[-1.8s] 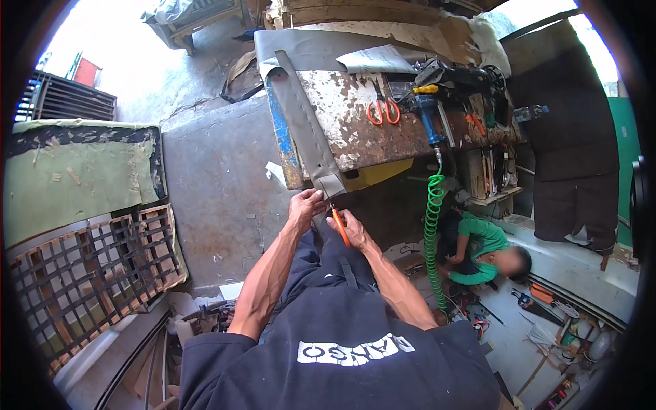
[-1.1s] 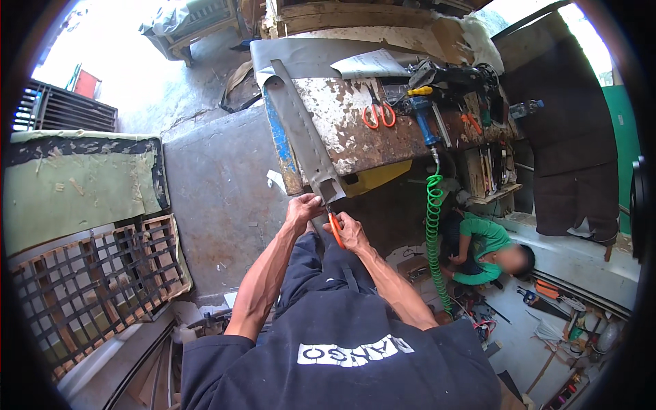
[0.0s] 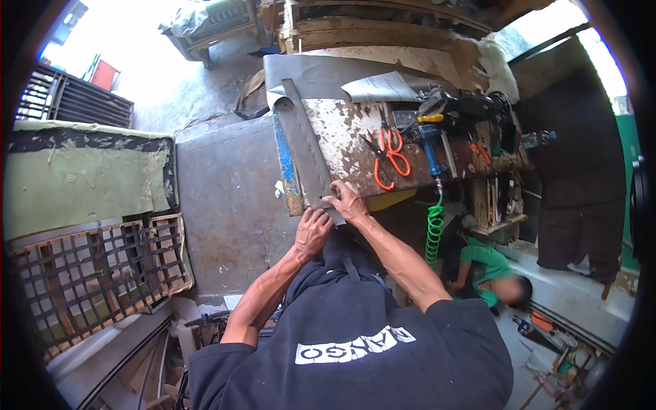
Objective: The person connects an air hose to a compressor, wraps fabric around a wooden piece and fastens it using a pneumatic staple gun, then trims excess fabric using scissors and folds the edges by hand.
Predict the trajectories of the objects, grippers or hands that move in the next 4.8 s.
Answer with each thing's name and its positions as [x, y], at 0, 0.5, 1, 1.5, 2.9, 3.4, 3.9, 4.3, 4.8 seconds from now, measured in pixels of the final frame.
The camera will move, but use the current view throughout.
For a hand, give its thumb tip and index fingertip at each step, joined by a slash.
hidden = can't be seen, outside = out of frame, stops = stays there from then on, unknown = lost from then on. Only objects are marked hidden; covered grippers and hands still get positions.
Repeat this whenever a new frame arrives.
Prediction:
wooden piece wrapped in gray fabric: [305, 149] [307, 154] [306, 154] [306, 149] [304, 140] stops
left hand: [329, 225]/[331, 219] [309, 229]/[310, 225] [311, 215]/[310, 213] [319, 209]/[311, 206] [317, 217]/[320, 205] [315, 211]/[319, 202] [313, 201]/[314, 195] [315, 200]/[316, 194] [313, 193]/[313, 189]
right hand: [327, 197]/[335, 186] [346, 194]/[346, 193] [343, 201]/[342, 198] [338, 200]/[340, 192] [346, 206]/[334, 197] [341, 200]/[331, 195] [342, 192]/[330, 189] [335, 190]/[329, 187] [327, 183]/[325, 178]

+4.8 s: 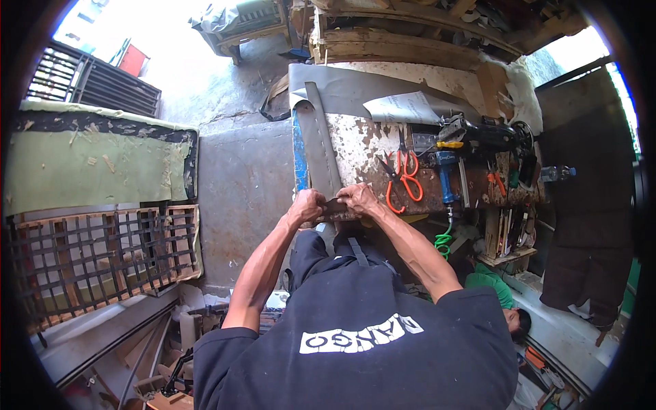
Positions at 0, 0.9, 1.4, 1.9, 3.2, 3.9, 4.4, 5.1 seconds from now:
wooden piece wrapped in gray fabric: [320, 149] [317, 153] [315, 146] [317, 147] [285, 95] [298, 109] [302, 104] [313, 105]
blue pneumatic staple gun: [447, 173] [447, 173] [447, 173] [446, 167] [419, 181] [413, 173] stops
left hand: [325, 208]/[325, 203] [340, 204]/[336, 203] [342, 201]/[341, 198] [342, 202]/[339, 199] [275, 77]/[286, 78] [284, 90]/[291, 96] [292, 115]/[283, 102] [318, 121]/[315, 106]
right hand: [339, 198]/[339, 193] [346, 221]/[350, 213] [376, 208]/[384, 203] [436, 180]/[454, 168] [409, 189]/[436, 178] [285, 114]/[313, 92] [303, 122]/[315, 107] [318, 123]/[328, 117]

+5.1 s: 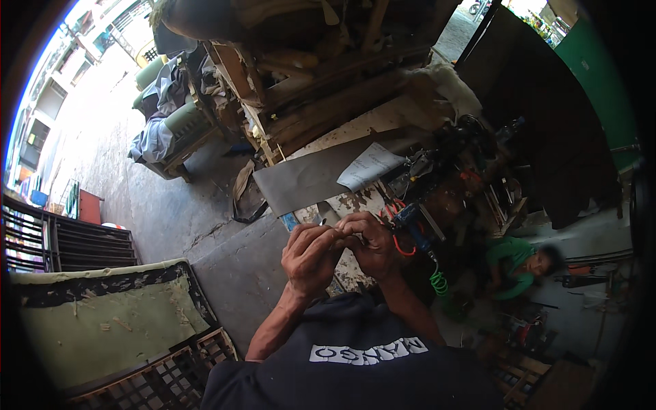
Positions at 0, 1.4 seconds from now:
wooden piece wrapped in gray fabric: [328, 228] [353, 236]
left hand: [340, 239]/[335, 231] [354, 225]/[354, 231]
right hand: [338, 239]/[344, 231] [374, 233]/[372, 216]

